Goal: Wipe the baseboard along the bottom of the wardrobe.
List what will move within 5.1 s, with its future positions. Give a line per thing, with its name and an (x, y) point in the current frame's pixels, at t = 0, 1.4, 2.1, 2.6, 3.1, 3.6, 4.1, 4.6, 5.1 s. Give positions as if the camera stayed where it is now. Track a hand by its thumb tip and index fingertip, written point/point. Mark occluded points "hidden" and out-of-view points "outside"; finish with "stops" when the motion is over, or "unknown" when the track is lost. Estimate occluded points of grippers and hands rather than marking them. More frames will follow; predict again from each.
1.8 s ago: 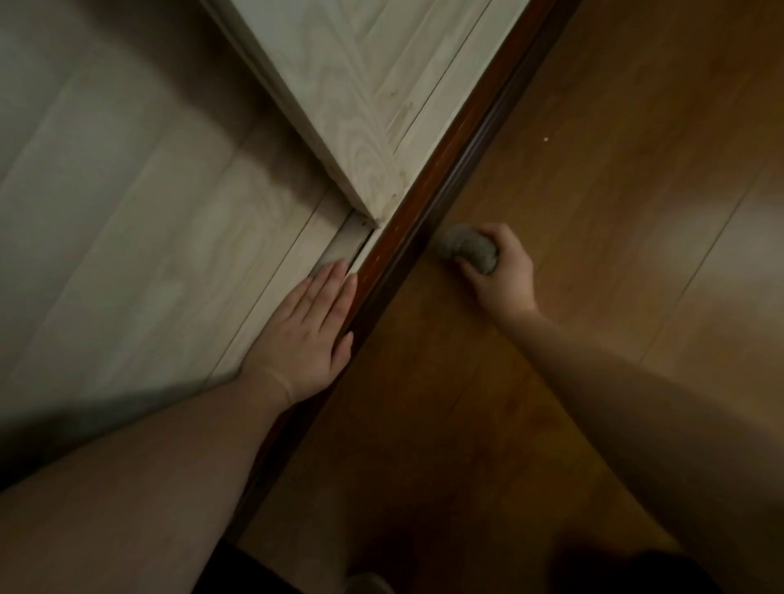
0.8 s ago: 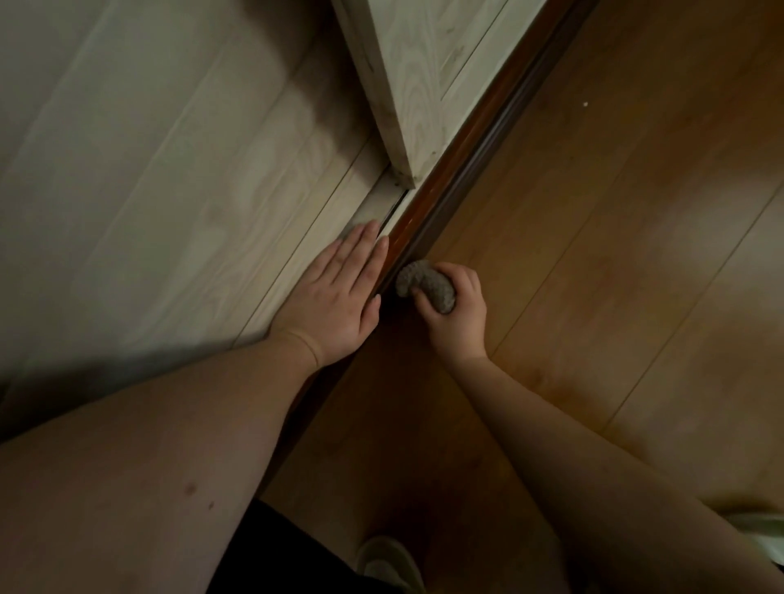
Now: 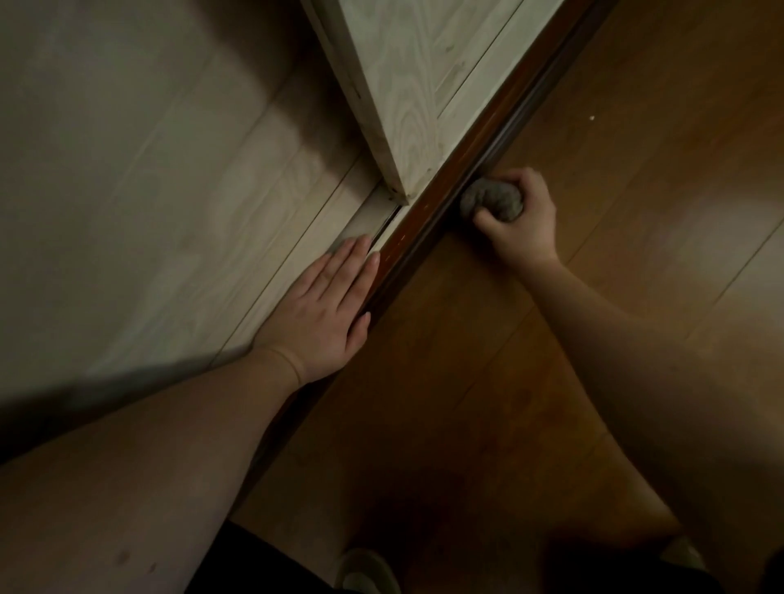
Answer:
gray cleaning cloth: (491, 197) (409, 298) (430, 252) (543, 102) outside (631, 79) (692, 178) (697, 206) (642, 128)
left hand: (370, 308)/(370, 249) (357, 307)/(370, 247) (361, 309)/(371, 249) (362, 307)/(368, 248) (362, 306)/(368, 249) (364, 306)/(366, 251) (545, 281)/(558, 214) (572, 265)/(557, 148) (565, 273)/(555, 156)
right hand: (477, 210)/(495, 184) (398, 310)/(410, 275) (417, 261)/(433, 232) (530, 111)/(551, 86) outside (620, 85)/(646, 61) (676, 181)/(707, 158) (678, 207)/(711, 182) (632, 138)/(659, 106)

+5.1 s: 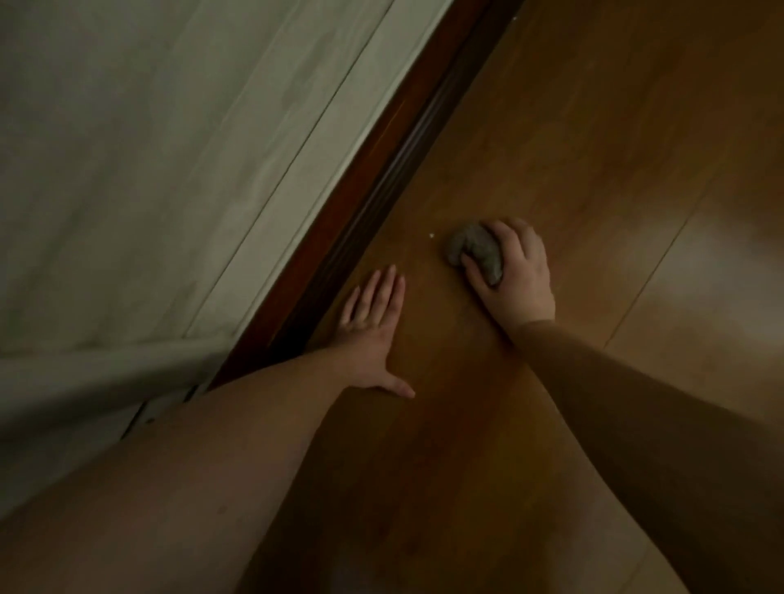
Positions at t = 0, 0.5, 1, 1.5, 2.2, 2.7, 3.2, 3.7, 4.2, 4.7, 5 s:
gray cleaning cloth: (477, 249) (466, 243) (461, 236) (405, 216) (484, 90) (516, 46) (405, 205) outside (422, 166) (465, 66) outside
left hand: (417, 395)/(400, 275) (421, 390)/(399, 271) (428, 385)/(401, 271) stops
right hand: (466, 260)/(491, 226) (458, 257)/(481, 216) (449, 249)/(471, 224) (401, 230)/(411, 204) (473, 111)/(481, 73) (505, 70)/(533, 34) (400, 224)/(402, 185) (528, 22)/outside (415, 188)/(423, 148) (456, 90)/(467, 43) outside

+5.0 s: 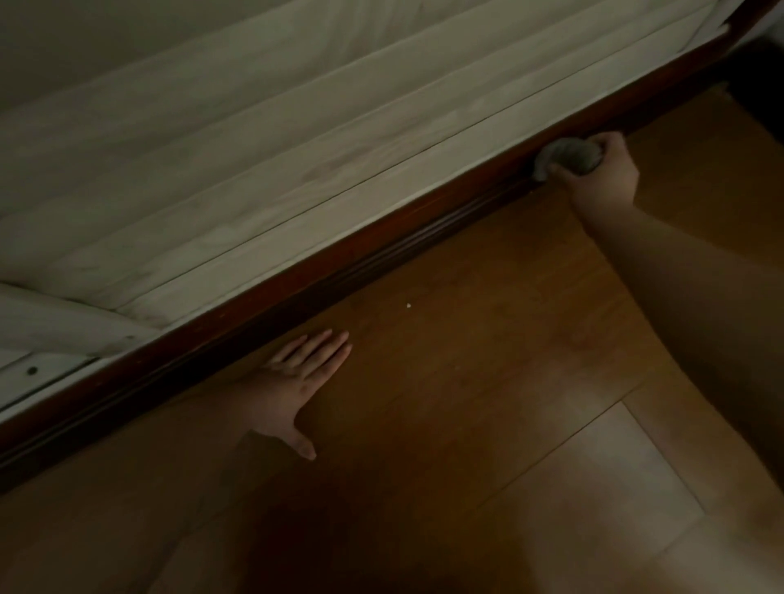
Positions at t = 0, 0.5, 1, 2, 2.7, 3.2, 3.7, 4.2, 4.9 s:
gray cleaning cloth: (568, 156) (579, 262) (584, 349) (609, 301) (601, 288) stops
white louvered sliding wardrobe door: (257, 135) (257, 135) (257, 135) (257, 135) (257, 135) (257, 135) outside outside outside
left hand: (322, 455)/(346, 339) (324, 462)/(349, 341) (427, 404)/(435, 308) (488, 350)/(498, 243) (499, 346)/(503, 241) (497, 306)/(528, 245) (557, 184)/(596, 127) (522, 216)/(549, 151) (640, 89)/(630, 56)
right hand: (551, 167)/(584, 145) (561, 265)/(592, 251) (569, 351)/(599, 335) (597, 305)/(623, 288) (595, 293)/(619, 279) (596, 297)/(617, 277) stops

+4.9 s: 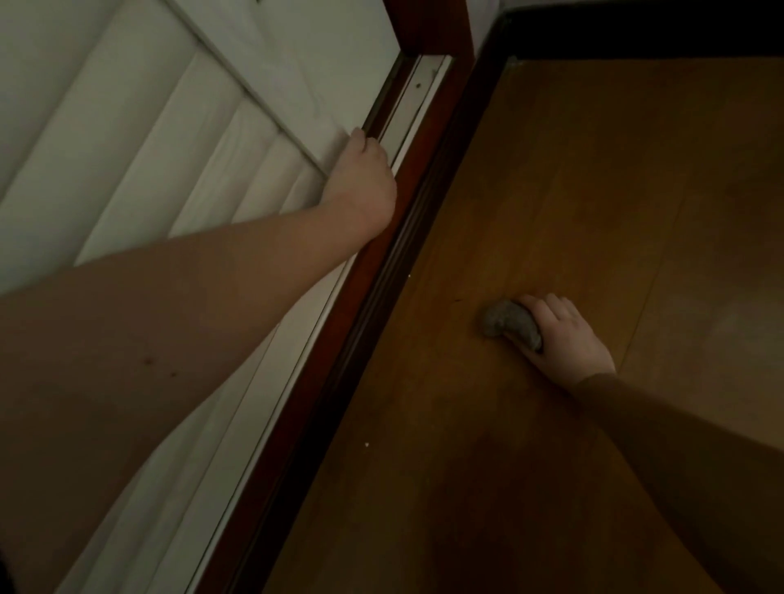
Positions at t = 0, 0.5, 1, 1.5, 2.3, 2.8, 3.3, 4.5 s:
gray cleaning cloth: (512, 322) (511, 321) (514, 321) (389, 335) (443, 230) (404, 316) (475, 160) (423, 247)
white louvered sliding wardrobe door: (135, 196) (189, 462) (230, 485) hidden hidden hidden hidden hidden
left hand: (387, 190)/(367, 172) (396, 199)/(378, 179) (385, 221)/(375, 183) stops
right hand: (513, 338)/(520, 302) (511, 337)/(517, 299) (509, 335)/(520, 301) (388, 352)/(393, 319) (435, 243)/(450, 210) (404, 333)/(408, 301) (472, 174)/(496, 150) (411, 256)/(427, 233)

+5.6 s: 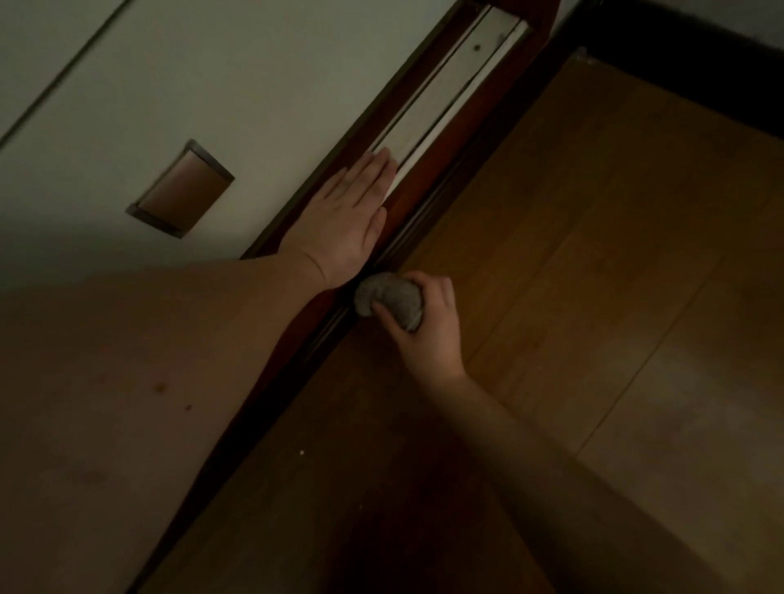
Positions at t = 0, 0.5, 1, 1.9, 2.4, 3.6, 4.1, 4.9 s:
gray cleaning cloth: (392, 296) (399, 267) (489, 144) (554, 291) (545, 292) (543, 297) (557, 253) (494, 183)
left hand: (384, 208)/(389, 160) (383, 207)/(390, 160) (382, 208)/(388, 161) (390, 212)/(387, 161) (475, 129)/(464, 61) (475, 114)/(481, 64) (478, 105)/(493, 51) (481, 115)/(495, 60)
right hand: (377, 309)/(402, 276) (376, 278)/(404, 249) (476, 151)/(502, 132) (540, 299)/(568, 269) (536, 304)/(564, 270) (540, 304)/(559, 275) (537, 259)/(563, 236) (484, 191)/(507, 166)

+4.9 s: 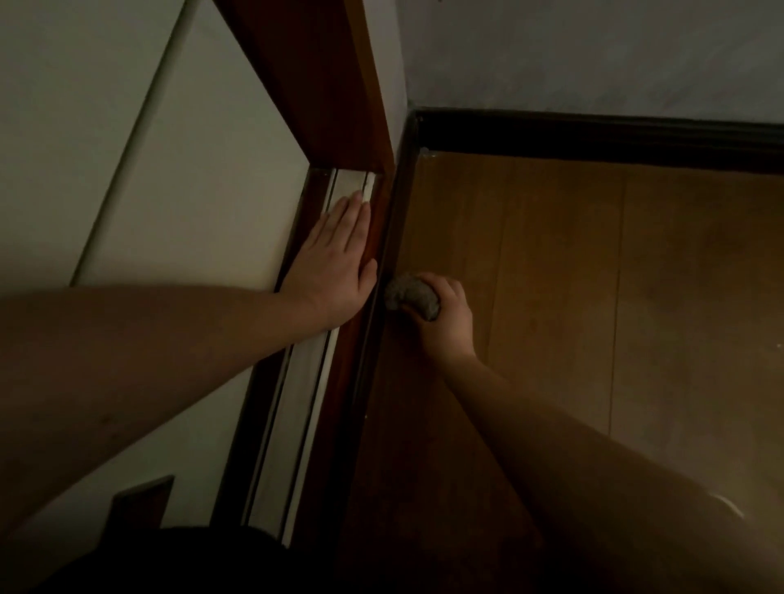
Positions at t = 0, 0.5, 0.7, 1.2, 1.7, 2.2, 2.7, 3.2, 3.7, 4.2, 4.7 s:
gray cleaning cloth: (413, 295) (412, 287) (416, 257) (435, 161) (416, 280) (427, 188) (434, 135) (420, 210) (430, 135) (426, 132) (411, 225)
right hand: (408, 306)/(416, 275) (396, 292)/(407, 268) (403, 262)/(412, 240) (427, 164)/(439, 146) (405, 287)/(415, 259) (419, 193)/(440, 172) (429, 137)/(456, 134) (412, 215)/(433, 194) (420, 135)/(446, 129) (416, 139)/(441, 130) (403, 234)/(420, 221)

